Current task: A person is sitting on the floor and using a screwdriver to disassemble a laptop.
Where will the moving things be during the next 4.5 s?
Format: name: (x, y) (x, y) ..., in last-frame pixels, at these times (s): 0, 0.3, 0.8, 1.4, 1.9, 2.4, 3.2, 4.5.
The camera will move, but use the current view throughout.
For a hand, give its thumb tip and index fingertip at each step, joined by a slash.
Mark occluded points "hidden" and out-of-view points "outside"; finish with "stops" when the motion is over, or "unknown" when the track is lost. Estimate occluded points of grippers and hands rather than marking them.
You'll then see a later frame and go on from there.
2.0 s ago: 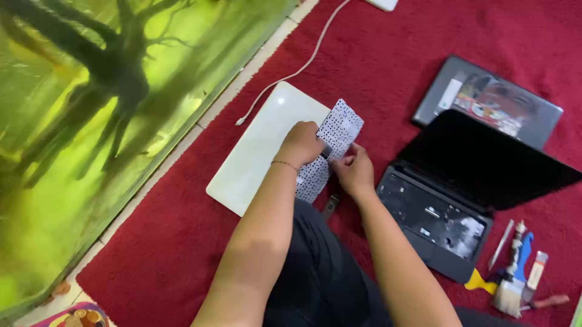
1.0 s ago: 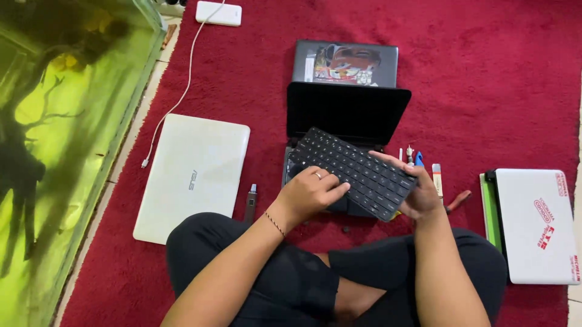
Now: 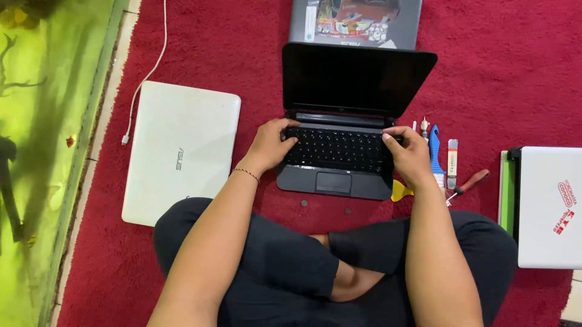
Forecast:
left hand: (295, 141)/(299, 124) (292, 141)/(297, 125) (293, 139)/(298, 125) (295, 144)/(298, 129) (300, 142)/(301, 139) (332, 168)/(333, 143) (309, 159)/(306, 136) (329, 192)/(305, 149)
right hand: (384, 136)/(386, 128) (381, 139)/(381, 130) (380, 141)/(379, 132) (377, 150)/(378, 134) (367, 168)/(372, 141) (361, 164)/(365, 137) (367, 159)/(381, 136) (369, 176)/(381, 149)

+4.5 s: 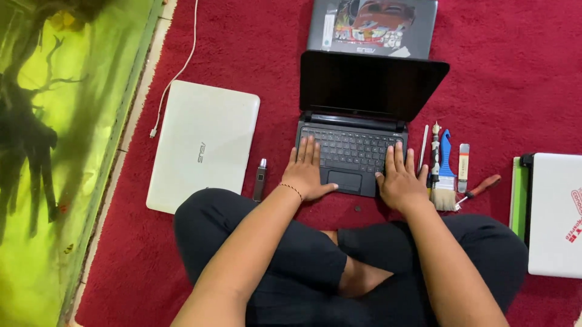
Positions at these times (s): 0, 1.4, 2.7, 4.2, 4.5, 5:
black HP laptop: (355, 124) (349, 155) (364, 132) (365, 137) (368, 136) (371, 139)
left hand: (338, 188)/(317, 146) (346, 213)/(341, 211) (312, 139)/(293, 110) (346, 138)/(350, 126) (357, 141)/(357, 124) (363, 141)/(369, 126)
right hand: (378, 175)/(391, 150) (348, 194)/(349, 186) (400, 151)/(433, 133) (386, 138)/(385, 122) (385, 138)/(384, 123) (380, 142)/(380, 126)

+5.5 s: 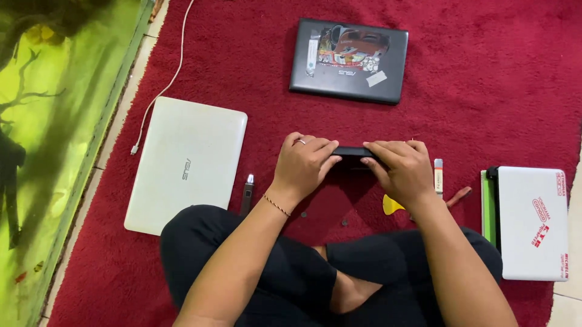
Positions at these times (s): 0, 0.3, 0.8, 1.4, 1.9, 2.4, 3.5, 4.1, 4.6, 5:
black HP laptop: (351, 156) (351, 154) (345, 156) (340, 157) (336, 156) (348, 152) (342, 155) (339, 154) (333, 161) (334, 169)
left hand: (338, 158)/(338, 145) (338, 157)/(337, 141) (339, 159)/(334, 144) (334, 163)/(334, 148) (191, 173)/(194, 169) (184, 206)/(183, 198) (195, 212)/(190, 204) (200, 202)/(205, 205) (188, 194)/(195, 191) (264, 125)/(266, 125)
right hand: (367, 160)/(366, 145) (365, 157)/(364, 143) (353, 161)/(353, 145) (347, 161)/(343, 148) (346, 157)/(344, 144) (375, 146)/(370, 133) (369, 148)/(364, 134) (366, 148)/(361, 133) (351, 162)/(350, 147) (349, 176)/(346, 162)

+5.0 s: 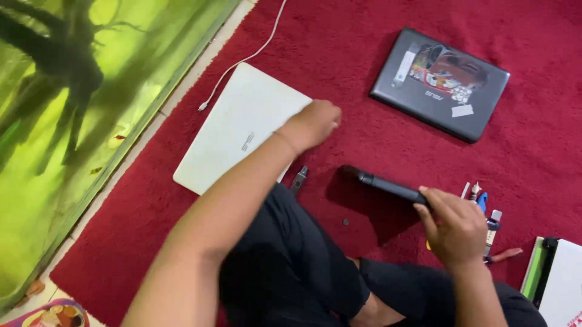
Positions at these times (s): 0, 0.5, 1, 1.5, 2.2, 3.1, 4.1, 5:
black HP laptop: (405, 193) (417, 190) (423, 180) (424, 182) (425, 183) (426, 179) (444, 186) (437, 186)
black and white screwdriver: (475, 192) (475, 192) (475, 192) (475, 192) (475, 192) (475, 192) (474, 206) (466, 189)
left hand: (334, 124)/(335, 125) (337, 148)/(334, 153) (331, 167)/(328, 172) (324, 175)/(324, 176) (325, 177)/(326, 174) (410, 160)/(422, 150) (415, 159)/(422, 152) (415, 161)/(425, 142)
right hand: (419, 204)/(421, 190) (421, 199)/(425, 185) (427, 185)/(431, 172) (429, 185)/(432, 172) (432, 185)/(433, 171) (430, 186)/(433, 170) (466, 220)/(470, 221) (481, 195)/(491, 195)

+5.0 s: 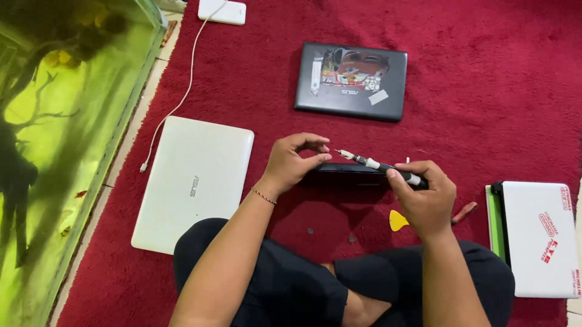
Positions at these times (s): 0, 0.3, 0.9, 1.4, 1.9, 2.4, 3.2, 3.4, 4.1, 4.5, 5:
black HP laptop: (353, 174) (348, 175) (348, 175) (350, 175) (355, 176) (352, 172) (349, 177) (346, 175) (344, 175) (333, 177) (325, 177)
black and white screwdriver: (382, 168) (377, 168) (378, 168) (379, 169) (382, 166) (380, 146) (353, 170) (344, 168) (341, 167) (331, 169) (312, 171)
left hand: (328, 159)/(329, 139) (329, 158)/(330, 140) (330, 162)/(329, 140) (332, 166)/(333, 144) (332, 171)/(332, 144) (316, 177)/(315, 156) (318, 187)/(321, 167) stops
right hand: (391, 170)/(399, 167) (383, 168)/(390, 164) (385, 169)/(391, 166) (383, 167)/(389, 163) (393, 166)/(399, 158) (392, 145)/(403, 145) (358, 169)/(371, 162) (348, 168)/(358, 159) (345, 166)/(355, 158) (330, 178)/(338, 159) (307, 169)/(339, 158)

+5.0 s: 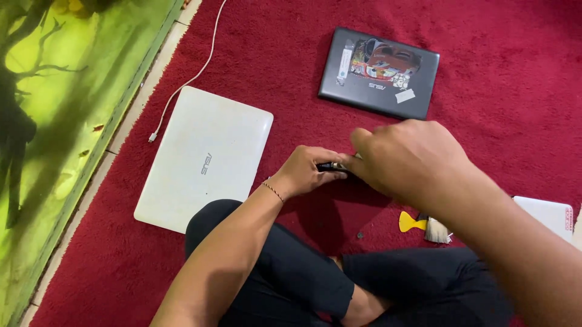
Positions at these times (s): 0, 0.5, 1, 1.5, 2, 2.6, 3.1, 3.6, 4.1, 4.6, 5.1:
black HP laptop: (353, 172) (346, 168) (345, 169) (349, 168) (350, 169) (355, 172) (353, 166) (379, 164) stops
black and white screwdriver: (346, 164) (349, 156) (349, 156) (346, 156) (343, 158) (355, 157) (356, 153) (336, 208) (322, 193) (327, 195) (346, 205)
left hand: (345, 178)/(351, 161) (345, 175)/(347, 165) (346, 177)/(348, 165) (345, 176)/(346, 165) (345, 176)/(347, 165) (346, 174)/(350, 156) (346, 169)/(351, 151) (346, 148)/(351, 136) stops
right hand: (344, 161)/(379, 154) (340, 163)/(363, 142) (356, 151)/(371, 137) (343, 143)/(377, 146) (343, 143)/(377, 140) (346, 158)/(380, 149) (348, 158)/(377, 145) (335, 216)/(342, 210) (321, 199)/(326, 195) (326, 202)/(332, 197) (350, 212)/(356, 208)

